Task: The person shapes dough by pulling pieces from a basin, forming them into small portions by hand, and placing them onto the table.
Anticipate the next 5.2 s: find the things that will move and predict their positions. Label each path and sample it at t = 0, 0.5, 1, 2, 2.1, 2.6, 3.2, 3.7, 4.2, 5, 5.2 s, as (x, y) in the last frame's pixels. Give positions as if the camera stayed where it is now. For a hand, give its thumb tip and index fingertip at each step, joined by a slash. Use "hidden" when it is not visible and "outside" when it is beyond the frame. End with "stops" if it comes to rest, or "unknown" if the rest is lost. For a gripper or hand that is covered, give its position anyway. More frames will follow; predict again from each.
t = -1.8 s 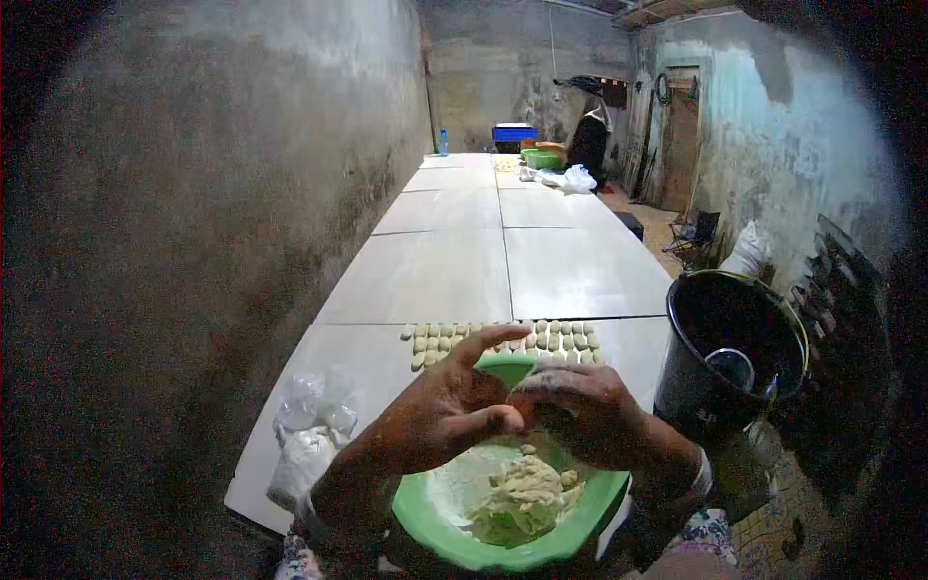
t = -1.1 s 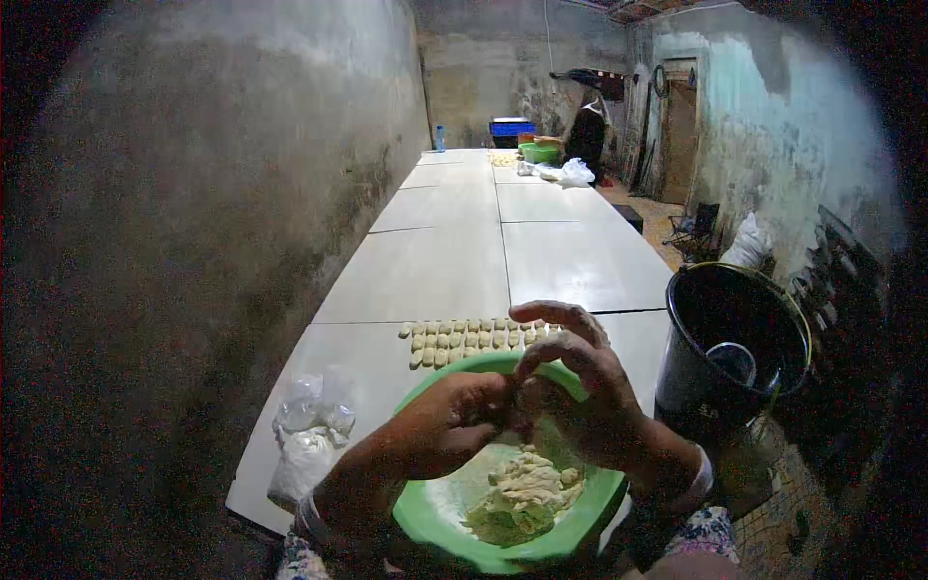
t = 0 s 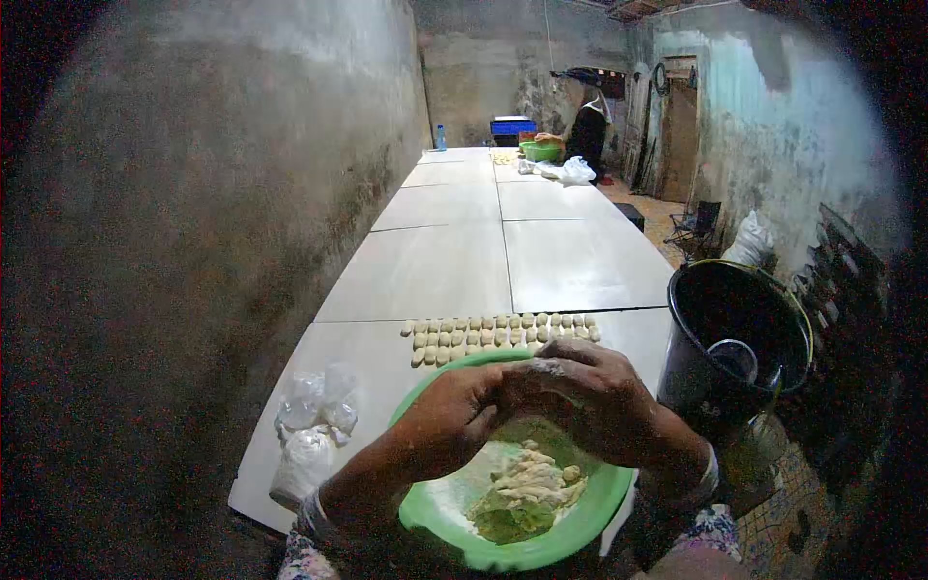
left hand: (531, 387)/(540, 380) (523, 391)/(537, 384) (523, 388)/(540, 390) (521, 380)/(541, 393) (521, 385)/(529, 400) (534, 400)/(539, 393) (530, 391)/(547, 403) (529, 385)/(527, 400) (516, 390)/(499, 402) (512, 377)/(513, 351) (515, 390)/(520, 373)
right hand: (533, 409)/(523, 378) (535, 402)/(529, 379) (540, 417)/(522, 378) (536, 400)/(523, 369) (528, 401)/(527, 365) (541, 359)/(548, 374) (532, 391)/(527, 391) (548, 365)/(542, 368) (556, 351)/(552, 385) (523, 383)/(535, 370) (526, 393)/(536, 373)

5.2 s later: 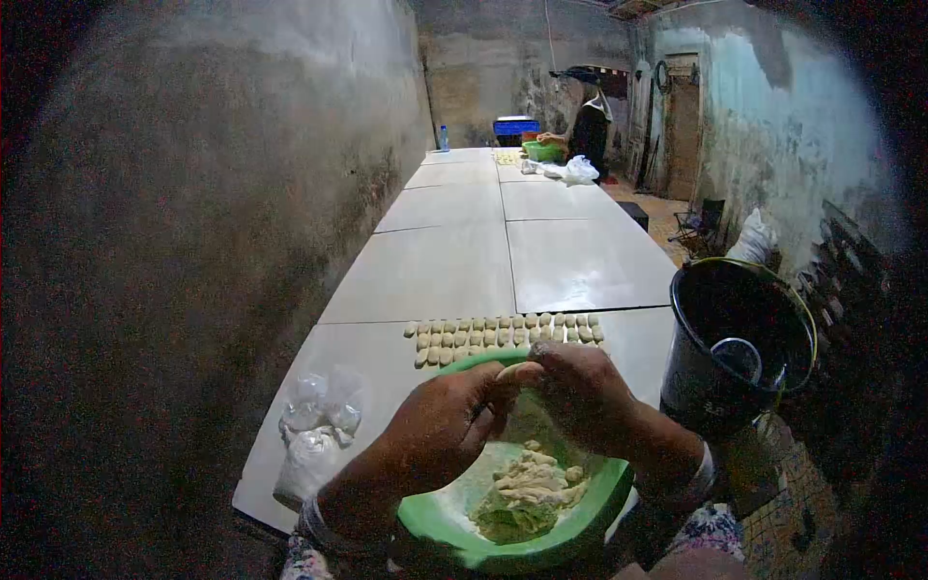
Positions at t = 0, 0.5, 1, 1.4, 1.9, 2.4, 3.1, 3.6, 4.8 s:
small oval dough piece: (518, 373) (514, 388) (517, 379) (523, 387) (398, 301) (407, 338) hidden hidden (409, 341)
large lump of dough: (528, 494) (528, 494) (528, 494) (528, 494) (528, 494) (528, 494) (528, 494) (528, 494) (523, 404)
left hand: (514, 390)/(520, 373) (513, 391)/(517, 422) (511, 389)/(510, 394) (518, 399)/(509, 405) (403, 292)/(407, 283) (411, 333)/(408, 329) (405, 341)/(406, 331) (451, 317)/(452, 303) (501, 387)/(502, 366)
right hand: (527, 393)/(536, 373) (537, 420)/(521, 374) (535, 402)/(546, 366) (541, 351)/(543, 375) (543, 344)/(556, 326) (549, 382)/(540, 353) (540, 377)/(535, 346) (542, 380)/(538, 354) (523, 430)/(480, 357)

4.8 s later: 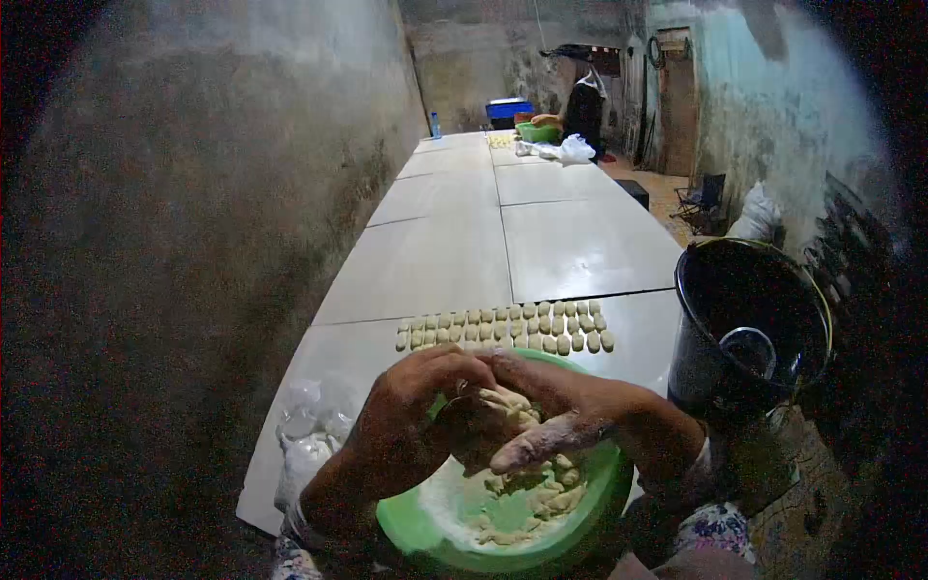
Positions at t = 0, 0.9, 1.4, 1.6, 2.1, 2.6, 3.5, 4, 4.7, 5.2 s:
small dough piece: (470, 394) (418, 356) (484, 392) (483, 397) (476, 387) (487, 392) (480, 396) (485, 398) (481, 388) (492, 402)
large lump of dough: (503, 426) (514, 481) (510, 511) stops
left hand: (483, 403)/(482, 381) (395, 344)/(411, 332) (464, 395)/(477, 374) (468, 394)/(487, 372) (463, 389)/(471, 384) (471, 424)/(480, 398) (473, 416)/(477, 389) (480, 415)/(473, 345) (473, 400)/(478, 378) (482, 402)/(482, 399)
right hand: (503, 457)/(459, 369) (505, 541)/(499, 522) (495, 422)/(491, 366) (501, 424)/(486, 390) (485, 409)/(479, 373) (510, 394)/(508, 382) (493, 402)/(499, 389) (499, 388)/(492, 395) (490, 416)/(492, 373) (502, 387)/(510, 387)

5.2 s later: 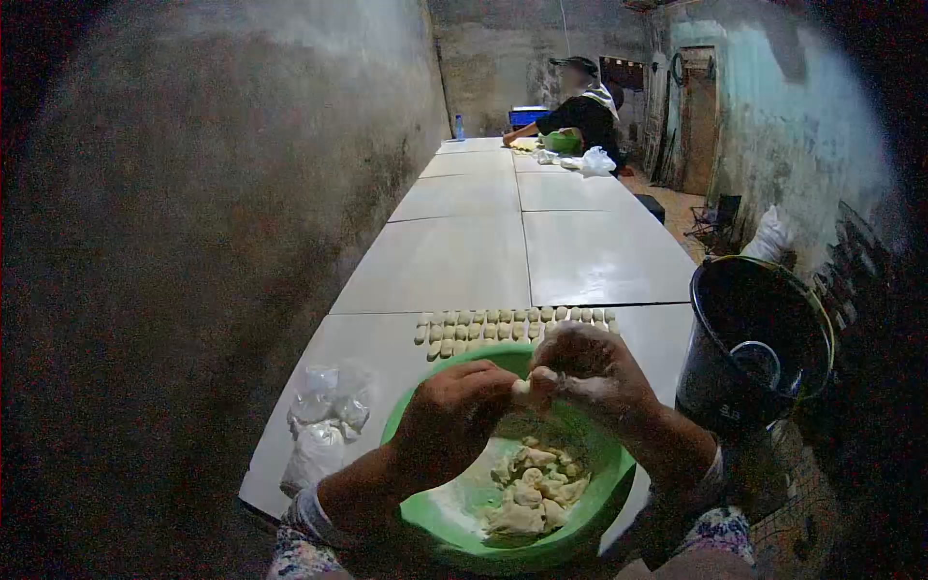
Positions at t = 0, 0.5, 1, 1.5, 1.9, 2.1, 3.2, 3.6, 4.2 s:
small dough piece: (522, 389) (519, 382) (497, 358) (512, 370) (506, 385) (520, 374) (515, 385) stops
left hand: (512, 389)/(512, 386) (522, 390)/(521, 341) (500, 360)/(510, 352) (487, 357)/(519, 348) (495, 397)/(501, 324) (482, 385)/(488, 317) (499, 376)/(529, 371) (509, 385)/(530, 377) (516, 393)/(541, 380)
right hand: (535, 373)/(540, 376) (518, 403)/(498, 373) (526, 406)/(530, 376) (532, 394)/(538, 366) (530, 395)/(519, 364) (534, 389)/(533, 357) (531, 404)/(509, 366) (520, 402)/(517, 358) (536, 403)/(528, 377)

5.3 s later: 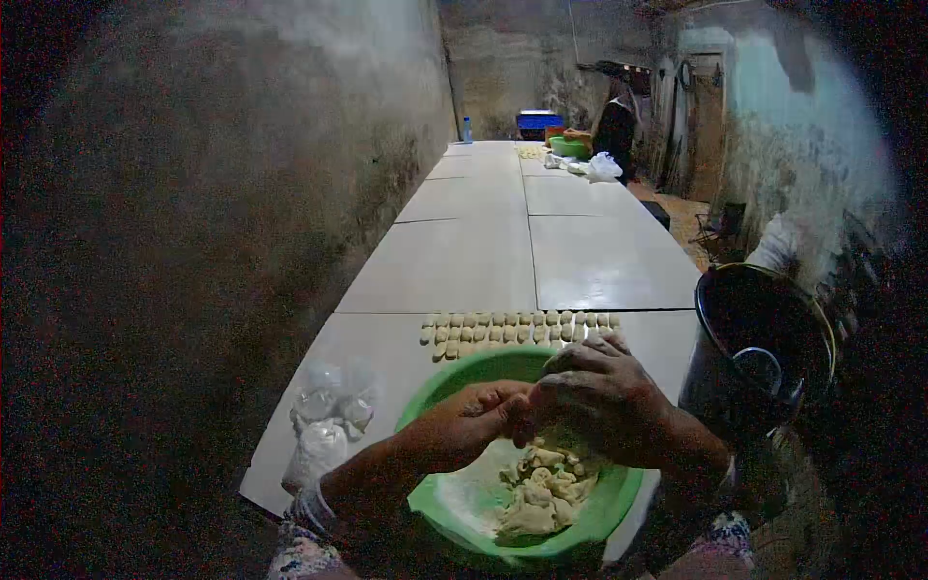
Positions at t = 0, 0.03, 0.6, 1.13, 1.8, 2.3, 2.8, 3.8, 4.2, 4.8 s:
left hand: (525, 393)/(546, 412) (527, 396)/(547, 416) (544, 466)/(533, 476) (510, 370)/(515, 411) (528, 375)/(543, 351) (473, 360)/(539, 351) (529, 403)/(546, 395) (530, 422)/(535, 379) (525, 436)/(534, 399) (531, 433)/(546, 423)
right hand: (554, 421)/(541, 387) (555, 419)/(543, 388) (569, 465)/(561, 465) (586, 478)/(562, 470) (537, 424)/(531, 393) (552, 419)/(537, 388) (547, 425)/(538, 401) (545, 415)/(540, 392) (536, 431)/(520, 401) (549, 445)/(537, 412)

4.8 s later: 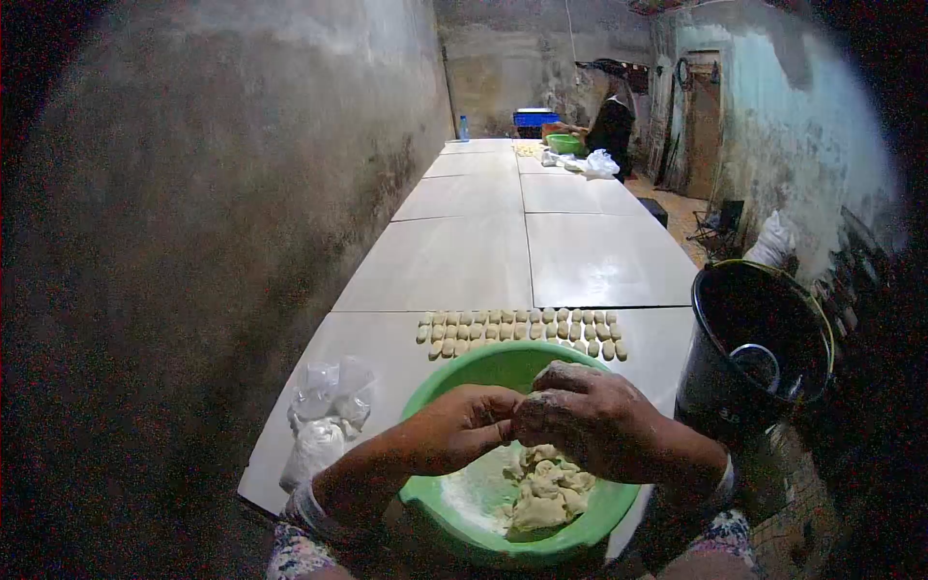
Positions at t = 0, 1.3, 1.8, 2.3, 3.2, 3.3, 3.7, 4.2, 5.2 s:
small dough piece: hidden hidden hidden hidden (505, 467) (510, 452) (521, 403) (531, 418) (512, 420)
left hand: (525, 432)/(540, 422) outside/(490, 579) (533, 576)/(514, 486) (381, 462)/(467, 410) (429, 414)/(504, 442) (441, 399)/(522, 414) (475, 356)/(531, 367) (527, 422)/(534, 425) (510, 429)/(507, 436)
right hand: (542, 444)/(530, 411) (508, 551)/(496, 507) outside/(454, 489) (476, 536)/(451, 397) (495, 373)/(492, 348) (493, 404)/(488, 388) (545, 431)/(520, 406) (551, 411)/(539, 397) (516, 418)/(509, 414)

